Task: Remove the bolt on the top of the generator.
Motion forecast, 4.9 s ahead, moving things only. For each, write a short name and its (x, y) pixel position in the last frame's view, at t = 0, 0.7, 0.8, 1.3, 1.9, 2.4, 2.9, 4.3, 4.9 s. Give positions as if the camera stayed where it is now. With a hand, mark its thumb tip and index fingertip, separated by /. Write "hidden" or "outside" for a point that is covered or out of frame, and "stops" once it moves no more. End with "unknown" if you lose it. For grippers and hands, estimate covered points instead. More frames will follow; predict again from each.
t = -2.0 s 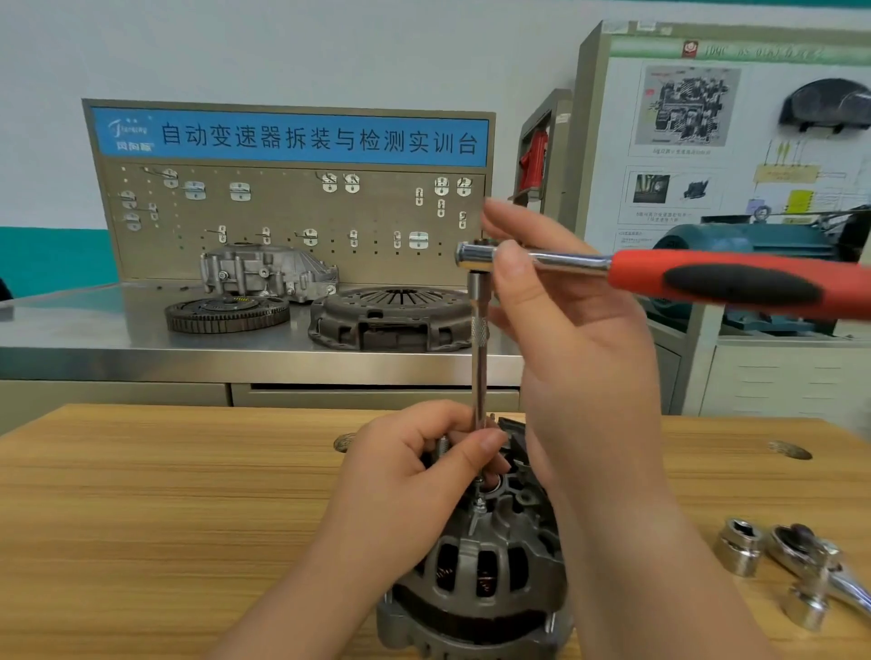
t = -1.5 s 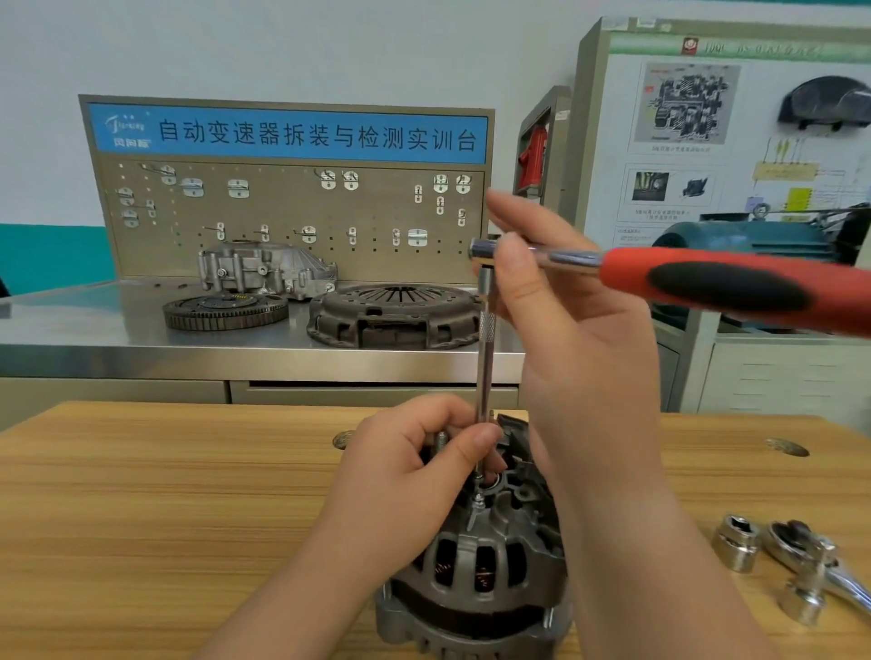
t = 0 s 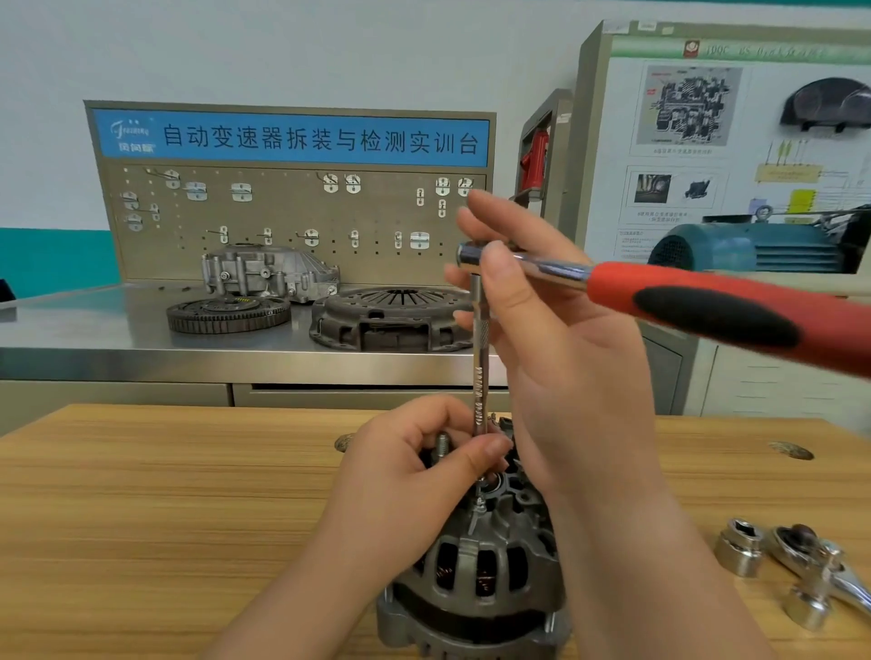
red-handled ratchet wrench with extension bar: (569, 274) (591, 262) (587, 259) (590, 258) (567, 276) (553, 281) (568, 280) (605, 276) (555, 275)
right hand: (482, 255)/(465, 201) (544, 237)/(469, 224) (527, 234)/(467, 225) (536, 242)/(486, 203) (481, 246)/(471, 183) (466, 249)/(456, 190) (478, 241)/(460, 187) (512, 246)/(487, 203) (470, 249)/(459, 185)

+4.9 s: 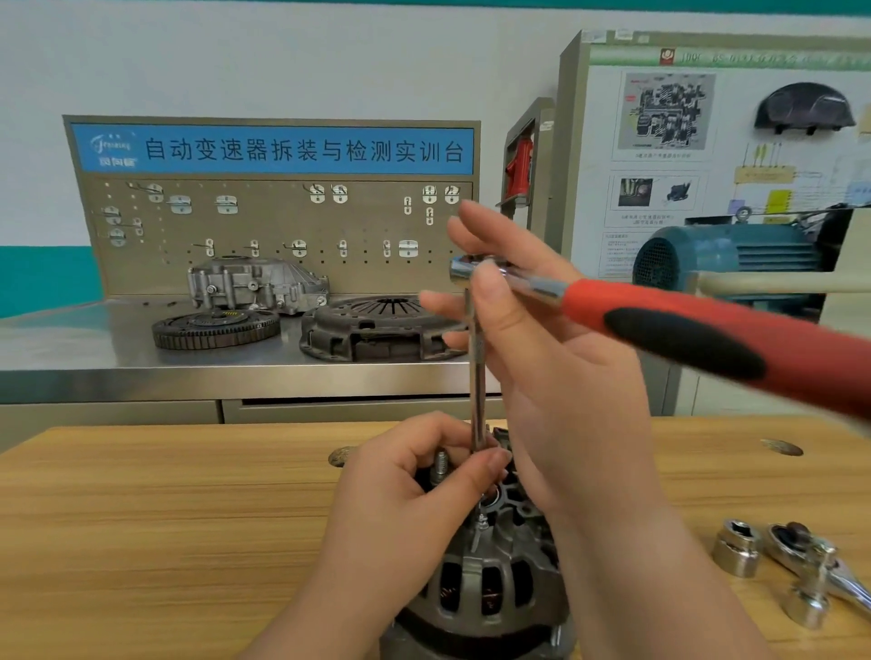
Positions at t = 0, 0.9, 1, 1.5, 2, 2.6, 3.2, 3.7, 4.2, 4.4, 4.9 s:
red-handled ratchet wrench with extension bar: (547, 288) (570, 288) (599, 277) (598, 272) (597, 269) (589, 271) (560, 290) (553, 288) (559, 289) (592, 272) (595, 274)
left hand: (520, 451)/(509, 449) (507, 448)/(512, 451) (514, 446)/(511, 451) (502, 446)/(514, 452) (501, 454)/(514, 447) (513, 449)/(512, 453) (500, 452)/(515, 443) (503, 450)/(514, 444) (499, 453)/(511, 441) (498, 450)/(519, 436) (502, 450)/(521, 430)
right hand: (462, 266)/(449, 202) (491, 266)/(472, 211) (517, 244)/(480, 207) (519, 244)/(477, 217) (533, 239)/(465, 217) (520, 242)/(467, 220) (474, 266)/(465, 211) (482, 264)/(472, 204) (470, 276)/(459, 216) (539, 254)/(464, 227) (545, 256)/(460, 234)

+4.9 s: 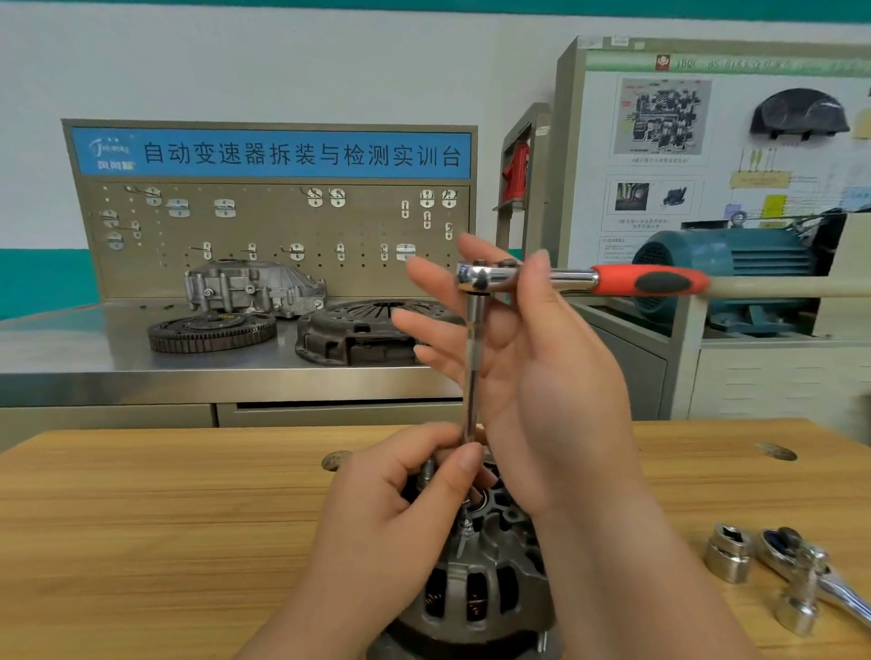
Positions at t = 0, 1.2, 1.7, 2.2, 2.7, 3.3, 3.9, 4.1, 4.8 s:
red-handled ratchet wrench with extension bar: (577, 279) (530, 298) (539, 294) (534, 294) (546, 290) (574, 277) (559, 273) (557, 286) (579, 282)
left hand: (485, 455)/(506, 435) (492, 446)/(493, 448) (478, 453)/(494, 454) (491, 437)/(493, 449) (478, 451)/(492, 448) (498, 442)/(494, 445) (487, 457)/(504, 450) (476, 454)/(497, 441) (480, 457)/(501, 442)
right hand: (525, 262)/(444, 239) (443, 269)/(436, 201) (453, 263)/(448, 196) (452, 280)/(433, 215) (470, 267)/(448, 214) (493, 245)/(445, 218) (529, 256)/(442, 239) (464, 271)/(437, 219) (505, 247)/(457, 206)

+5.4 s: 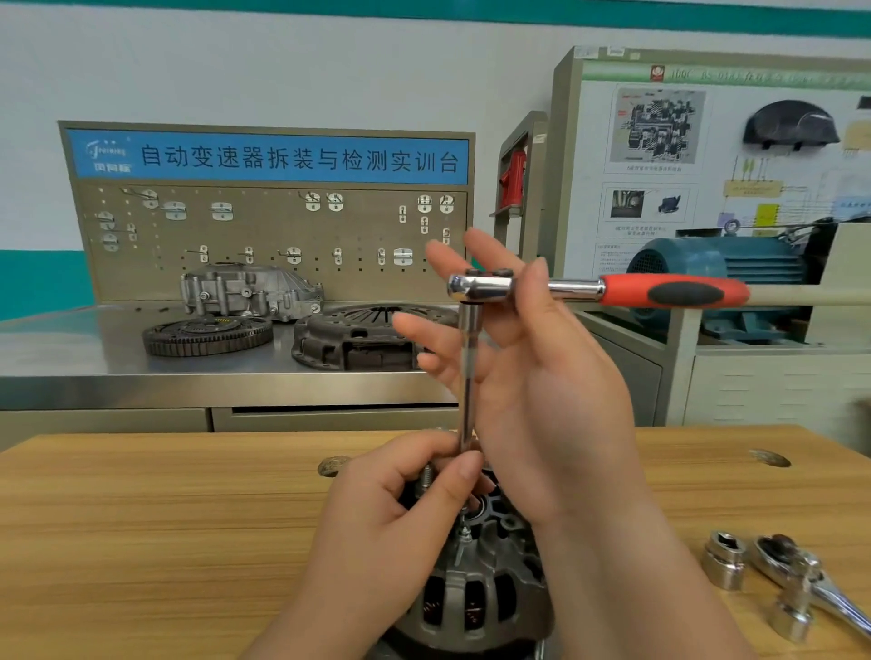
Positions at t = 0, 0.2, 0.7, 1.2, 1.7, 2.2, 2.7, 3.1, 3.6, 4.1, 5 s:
red-handled ratchet wrench with extension bar: (577, 288) (556, 302) (560, 294) (558, 294) (559, 298) (551, 280) (532, 242) (522, 233) (501, 224) (510, 225) (483, 220)
short silver bolt: hidden hidden hidden hidden hidden hidden hidden hidden hidden (512, 442) (638, 625)
left hand: (481, 463)/(502, 450) (474, 465)/(496, 453) (489, 465)/(495, 453) (484, 463)/(499, 471) (480, 464)/(498, 466) (482, 462)/(498, 446) (430, 420)/(467, 426) (426, 419)/(465, 428) (414, 412)/(453, 423) (416, 416)/(457, 425) (407, 410)/(450, 420)
right hand: (526, 258)/(456, 232) (462, 280)/(435, 225) (463, 278)/(444, 229) (467, 273)/(440, 229) (462, 282)/(434, 239) (517, 274)/(438, 283) (442, 509)/(450, 498) (440, 513)/(437, 511) (451, 501)/(430, 512) (496, 431)/(485, 434) (636, 551)/(623, 551)

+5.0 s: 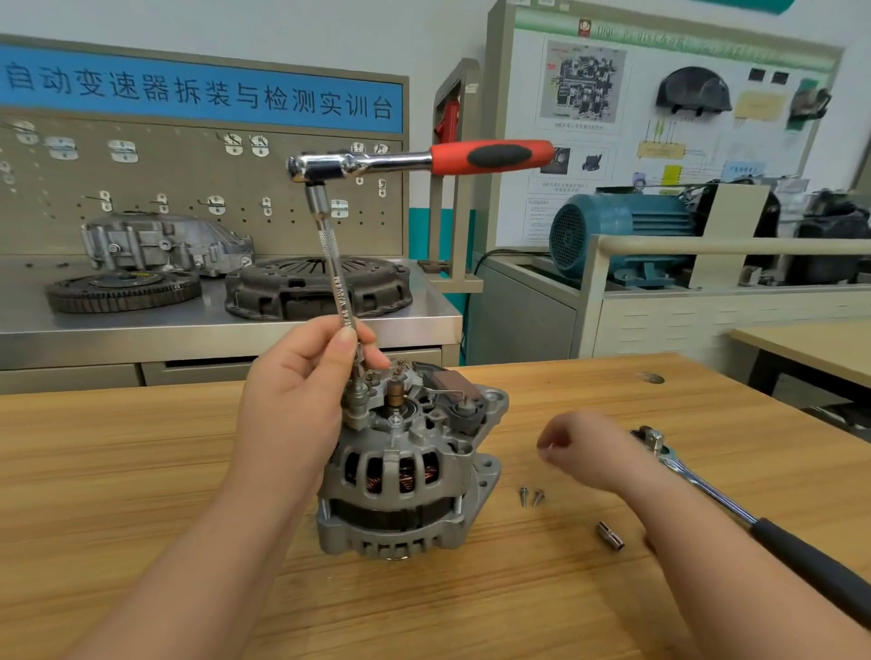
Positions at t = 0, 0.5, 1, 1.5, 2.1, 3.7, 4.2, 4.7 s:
red-handled ratchet wrench with extension bar: (406, 161) (399, 159) (432, 169) (430, 176) (409, 181) hidden hidden hidden
small silver bolt: (396, 420) (394, 424) (396, 423) (405, 404) hidden hidden hidden hidden
left hand: (347, 327)/(384, 332) (345, 328)/(382, 332) (357, 332)/(388, 338) (377, 342)/(407, 350) (365, 342)/(398, 351) unknown
right hand: (539, 445)/(530, 446) (371, 419)/(359, 407) (387, 416)/(369, 419) (405, 395)/(396, 393) (479, 554)/(481, 586) unknown

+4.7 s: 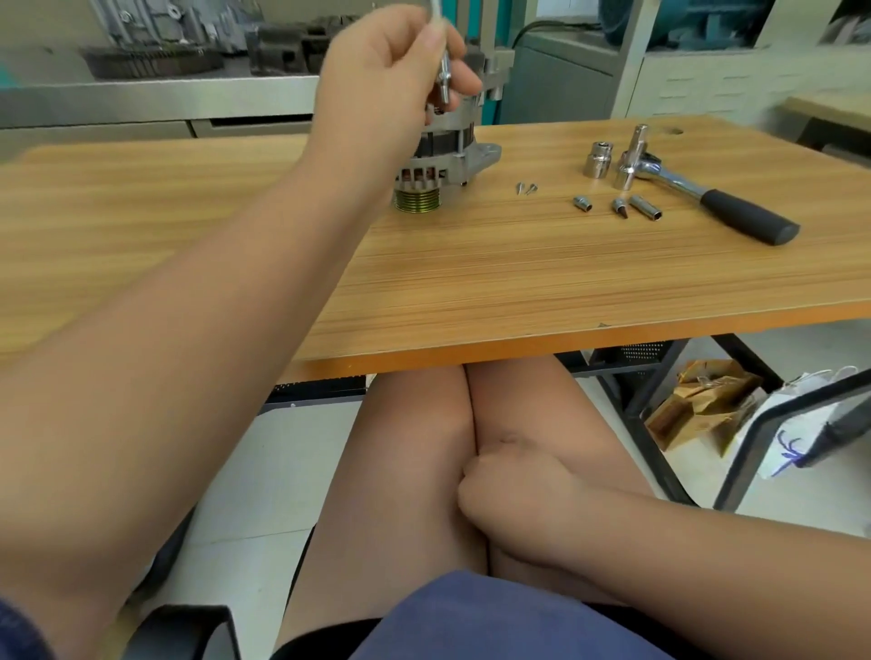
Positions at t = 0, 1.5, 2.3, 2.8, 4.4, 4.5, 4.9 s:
silver generator (alternator): (438, 136) (438, 136) (438, 136) (422, 122) (408, 106) (405, 83) (412, 110)

